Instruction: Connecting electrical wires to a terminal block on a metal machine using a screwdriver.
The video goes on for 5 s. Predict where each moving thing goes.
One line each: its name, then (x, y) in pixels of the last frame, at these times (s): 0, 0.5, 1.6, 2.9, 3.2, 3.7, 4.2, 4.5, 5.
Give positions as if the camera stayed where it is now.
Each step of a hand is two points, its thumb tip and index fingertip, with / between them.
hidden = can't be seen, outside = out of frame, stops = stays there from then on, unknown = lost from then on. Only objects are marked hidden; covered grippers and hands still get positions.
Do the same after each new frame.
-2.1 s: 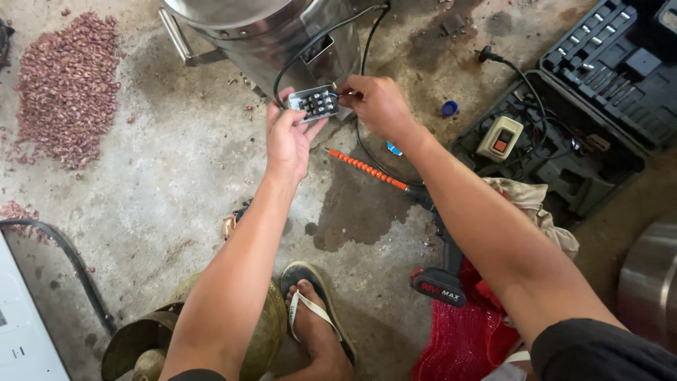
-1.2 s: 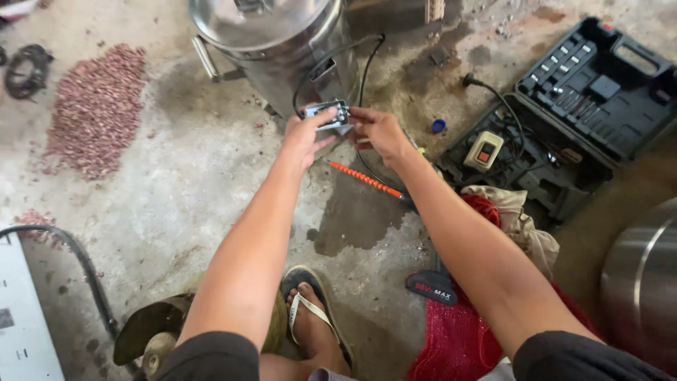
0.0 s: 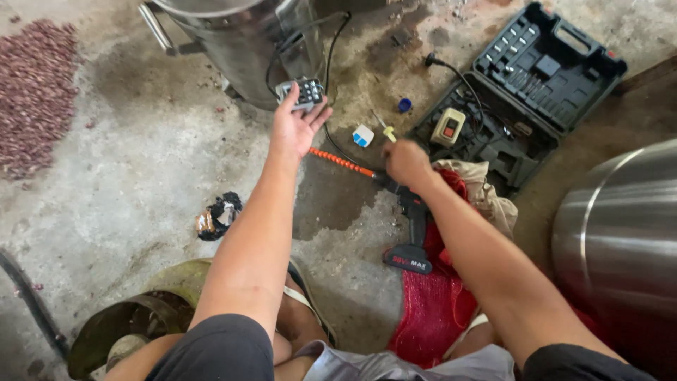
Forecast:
yellow-handled screwdriver: (388, 131) (388, 131) (369, 83) (346, 90) (345, 85) (346, 91) (344, 94) stops
black power cord: (307, 26) (307, 22) (310, 19) (309, 17) (312, 16) (302, 32) (320, 37) stops
left hand: (292, 86)/(307, 87) (299, 84)/(308, 84) (311, 83)/(307, 79) (303, 82)/(306, 81) (303, 81)/(309, 81) (310, 83)/(310, 81) stops
right hand: (392, 159)/(386, 157) (420, 122)/(420, 120) (376, 87)/(376, 78) (350, 94)/(356, 98) (350, 90)/(356, 93) (349, 94)/(360, 104) (348, 93)/(358, 105) (350, 94)/(358, 104) (346, 105)/(358, 110)

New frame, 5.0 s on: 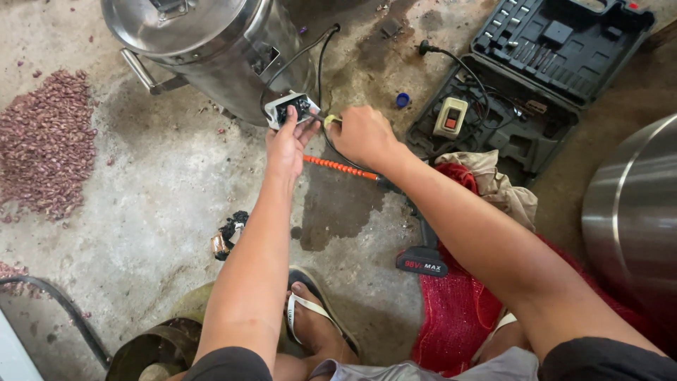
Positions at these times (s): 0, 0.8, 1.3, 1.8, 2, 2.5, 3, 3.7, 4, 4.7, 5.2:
grey metal switch housing: (276, 111) (276, 113) (277, 113) (276, 115) (277, 114) (278, 115) (280, 115) (282, 114) (283, 113) (290, 113) (291, 114)
black terminal block switch: (295, 109) (296, 110) (296, 112) (296, 114) (297, 113) (297, 115) (298, 116) (301, 118) (302, 116) (306, 118) (307, 118)
yellow-handled screwdriver: (330, 120) (323, 116) (320, 115) (339, 117) (336, 113) (333, 115) (330, 116) (317, 109) (321, 113) hidden hidden
black power cord: (296, 56) (299, 55) (301, 57) (302, 62) (303, 64) (304, 66) (309, 74) (312, 73) (311, 73) (319, 76) (321, 81)
left hand: (293, 108)/(297, 105) (292, 109)/(300, 107) (290, 110)/(298, 109) (291, 112)/(295, 110) (292, 112)/(296, 111) (292, 113)/(298, 111) (295, 114)/(298, 111) (296, 116)/(304, 112) (298, 113)/(300, 109) (302, 115)/(303, 110) (305, 117)/(303, 106)
right hand: (331, 126)/(346, 129) (325, 127)/(338, 115) (334, 124)/(333, 115) (345, 121)/(339, 111) (340, 122)/(336, 110) (335, 121)/(334, 115) (332, 122)/(338, 119) (324, 128)/(332, 130) (340, 127)/(343, 123) (329, 127)/(336, 127) (329, 129)/(337, 124)

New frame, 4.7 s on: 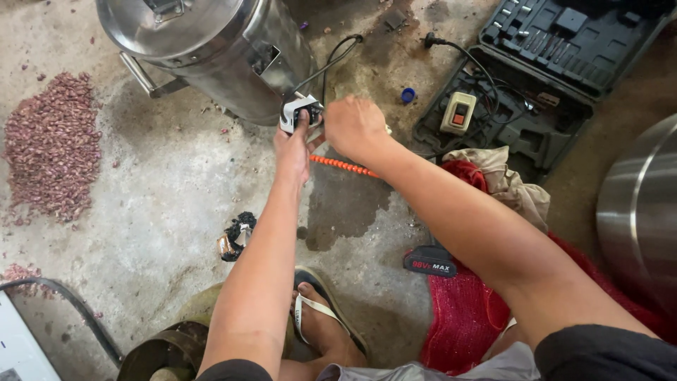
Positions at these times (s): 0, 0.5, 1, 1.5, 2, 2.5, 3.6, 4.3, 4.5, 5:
grey metal switch housing: (292, 110) (293, 111) (295, 111) (294, 113) (289, 114) (285, 114) (302, 103) (309, 104) (308, 103) (311, 111)
black terminal block switch: (309, 114) (310, 115) (310, 114) (310, 113) (308, 114) (306, 111) (316, 106) (320, 115) (314, 120) (309, 132)
yellow-handled screwdriver: hidden hidden hidden (387, 123) (330, 99) (331, 102) (340, 111) (347, 115) (360, 186) (361, 159)
black power cord: (322, 70) (323, 76) (325, 75) (325, 77) (316, 68) (312, 63) (323, 58) (324, 60) (314, 54) (312, 60)
left hand: (304, 111)/(306, 106) (308, 113)/(306, 102) (313, 115)/(310, 115) (315, 117)/(311, 111) (305, 112)/(303, 111) (295, 109)/(303, 110) (294, 109)/(319, 106) (288, 112)/(304, 103) (278, 112)/(305, 108) (272, 116)/(300, 111)
right hand: (333, 123)/(340, 124) (333, 126)/(341, 120) (334, 114)/(339, 118) (337, 114)/(337, 103) (327, 109)/(328, 103) (326, 109)/(329, 102) (317, 120)/(332, 111) (330, 122)/(341, 123) (314, 128)/(338, 136) (336, 117)/(323, 90)

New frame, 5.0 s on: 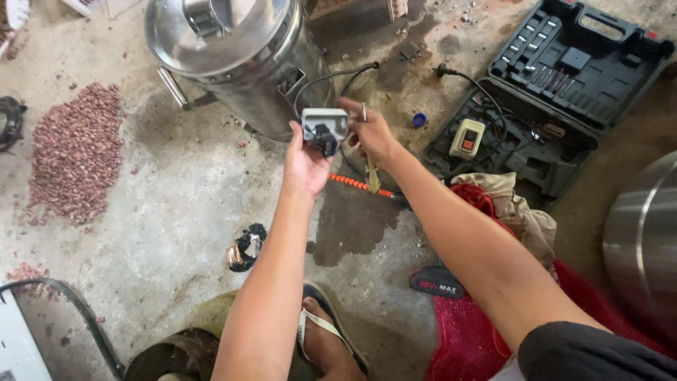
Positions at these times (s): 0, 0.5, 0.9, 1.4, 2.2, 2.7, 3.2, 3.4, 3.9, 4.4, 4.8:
grey metal switch housing: (326, 121) (316, 144) (310, 146) (295, 141) (302, 144) stops
black terminal block switch: (323, 140) (307, 166) (302, 168) (295, 166) stops
yellow-handled screwdriver: (370, 167) (366, 173) (347, 160) (360, 164) (346, 166) stops
black power cord: (330, 74) (328, 92) (323, 98) (309, 103) (311, 103) (314, 106) stops
left hand: (290, 123)/(315, 120) (278, 130)/(316, 132) (303, 142)/(313, 138) (283, 133)/(290, 137) (286, 134)/(299, 141) stops
right hand: (349, 127)/(338, 102) (330, 135)/(319, 116) (322, 126)/(322, 137) (324, 139)/(323, 145) (322, 134)/(324, 136) (325, 134)/(324, 134) stops

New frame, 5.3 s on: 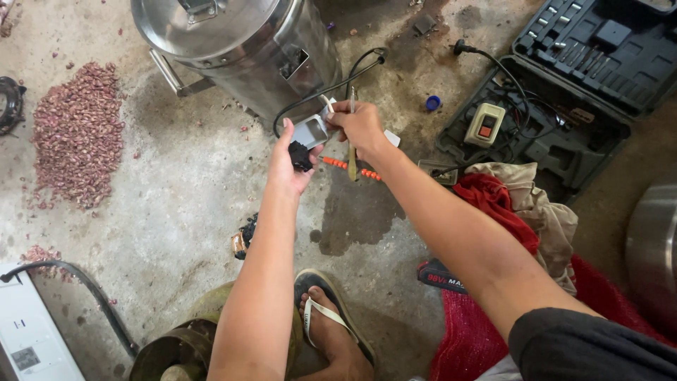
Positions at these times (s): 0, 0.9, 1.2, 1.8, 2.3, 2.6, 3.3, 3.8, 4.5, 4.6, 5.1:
grey metal switch housing: (310, 131) (313, 128) (314, 128) (312, 127) (313, 125) (312, 125) (303, 118) (310, 115) (309, 116) (310, 118) (316, 133)
black terminal block switch: (300, 157) (307, 155) (310, 155) (312, 154) (314, 152) (315, 153) (308, 146) (308, 143) (308, 142) (308, 144) (321, 160)
yellow-handled screwdriver: (352, 153) (354, 154) (354, 152) (359, 152) (359, 147) (351, 133) (344, 129) (360, 146) (323, 118) (327, 123) (338, 132)
left hand: (285, 119)/(305, 129) (292, 118)/(308, 127) (297, 117)/(311, 126) (301, 115)/(304, 123) (304, 116)/(299, 123) (305, 116)/(298, 126) (294, 114)/(289, 121) (293, 108)/(305, 112) (294, 106)/(307, 114) (296, 108)/(311, 116) (310, 118)/(325, 128)
right hand: (329, 116)/(329, 112) (330, 116)/(332, 114) (331, 114)/(332, 117) (335, 120)/(331, 117) (331, 104)/(330, 112) (322, 104)/(326, 110) (319, 101)/(322, 107) (334, 108)/(332, 108) (322, 130)/(318, 121) (328, 126)/(318, 118) (341, 131)/(324, 123)

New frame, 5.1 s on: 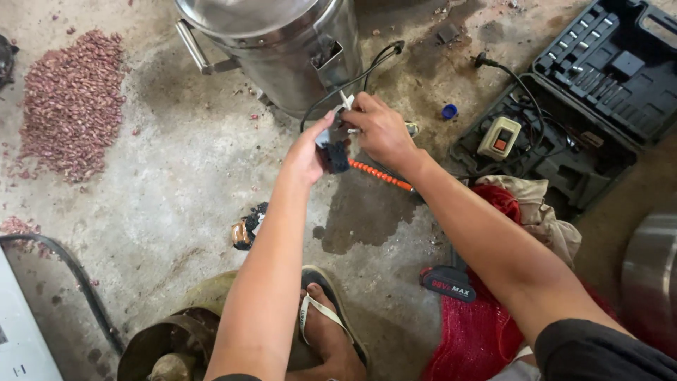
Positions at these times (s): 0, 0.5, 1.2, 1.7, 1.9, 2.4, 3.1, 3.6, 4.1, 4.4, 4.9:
grey metal switch housing: (332, 129) (331, 117) (331, 116) (324, 125) (327, 123) (345, 108) hidden hidden hidden hidden hidden
black terminal block switch: (334, 157) (337, 146) (335, 128) (336, 112) (335, 113) (346, 117) (351, 122) (350, 134) (351, 138) (349, 125) hidden
yellow-handled screwdriver: (358, 130) (375, 115) (379, 157) (357, 160) (362, 160) (369, 161) (374, 157) (373, 158) (374, 156) stops
black power cord: (346, 85) (346, 83) (349, 81) (352, 78) (351, 81) (371, 82) (372, 67) (364, 65) stops
left hand: (329, 113)/(341, 125) (325, 102)/(337, 109) (316, 107)/(331, 111) (353, 144)/(305, 107) (345, 138)/(321, 105) (349, 132)/(337, 106) (352, 136)/(354, 106) (354, 114)/(356, 118) (351, 119)/(349, 125) (333, 101)/(343, 124) (347, 108)/(354, 128)
right hand: (360, 130)/(345, 119) (355, 120)/(348, 114) (353, 117)/(348, 118) (354, 106)/(349, 108) (351, 109)/(346, 111) (358, 115)/(353, 115) (365, 112)/(363, 117) (362, 113)/(359, 119) (362, 114)/(357, 111) stops

